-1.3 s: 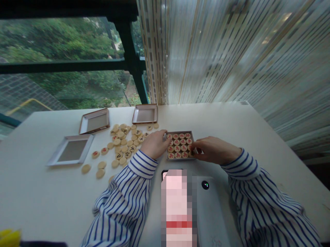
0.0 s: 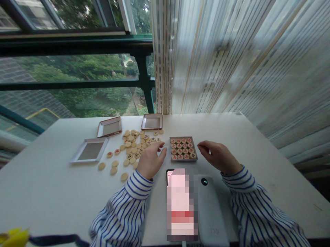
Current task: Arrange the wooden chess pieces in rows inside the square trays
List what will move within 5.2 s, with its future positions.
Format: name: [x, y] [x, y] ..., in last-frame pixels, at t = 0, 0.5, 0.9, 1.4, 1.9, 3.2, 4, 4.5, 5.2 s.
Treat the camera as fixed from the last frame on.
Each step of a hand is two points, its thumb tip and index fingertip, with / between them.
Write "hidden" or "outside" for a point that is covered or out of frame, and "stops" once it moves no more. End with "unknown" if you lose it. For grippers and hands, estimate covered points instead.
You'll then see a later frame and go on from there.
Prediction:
left hand: [165, 149]/[165, 144] [157, 172]/[159, 168] [157, 176]/[160, 172] [156, 176]/[159, 172] [152, 177]/[155, 172] [147, 146]/[147, 141] [158, 131]/[157, 128] [158, 131]/[157, 128] [157, 133]/[155, 131]
right hand: [201, 148]/[198, 148] [197, 158]/[195, 156] [190, 164]/[188, 164] [186, 165]/[184, 164] [184, 168]/[180, 167] [178, 144]/[176, 143] [178, 132]/[176, 131] [176, 129]/[174, 128] [174, 130]/[171, 129]

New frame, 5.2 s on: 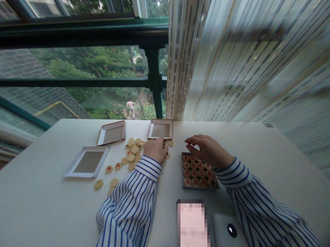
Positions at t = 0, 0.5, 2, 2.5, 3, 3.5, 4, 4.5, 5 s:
round wooden chess piece with black character: hidden hidden [172, 142] [178, 143] [186, 148] [192, 153] [195, 156] [198, 158] [199, 158]
left hand: [166, 145]/[164, 143] [167, 145]/[165, 143] [176, 144]/[175, 136] [181, 147]/[180, 137] [187, 152]/[187, 141] [194, 158]/[193, 149] [197, 162]/[196, 152] [201, 165]/[200, 156] [203, 167]/[202, 157]
right hand: [188, 146]/[185, 143] [189, 146]/[185, 143] [196, 147]/[192, 142] [201, 149]/[197, 145] [209, 153]/[204, 150] [210, 161]/[206, 159] [210, 160]/[205, 158] [206, 159]/[203, 160] [205, 160]/[203, 160]

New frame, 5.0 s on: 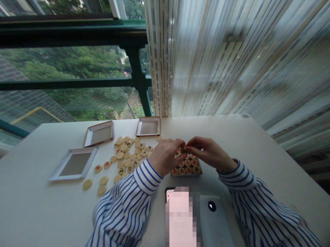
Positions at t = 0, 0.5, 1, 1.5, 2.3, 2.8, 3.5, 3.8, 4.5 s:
left hand: [186, 155]/[185, 146] [186, 153]/[182, 145] [187, 150]/[185, 143] [184, 147]/[183, 142] [183, 146]/[183, 141] [183, 145]/[184, 143] [181, 144]/[182, 144] [182, 145]/[183, 145] [175, 143]/[177, 143]
right hand: [187, 149]/[186, 149] [189, 145]/[188, 145] [189, 143]/[188, 143] [188, 145]/[187, 143] [188, 145]/[187, 143] [188, 146]/[186, 142] [187, 152]/[182, 143] [186, 153]/[182, 145] [188, 155]/[185, 149]

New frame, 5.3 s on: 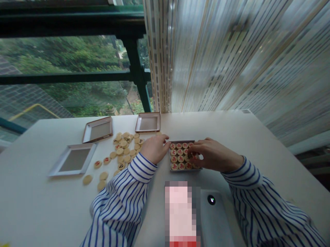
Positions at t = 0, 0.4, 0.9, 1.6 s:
round wooden chess piece with black character: [190, 154] [190, 159] [190, 161] [190, 162]

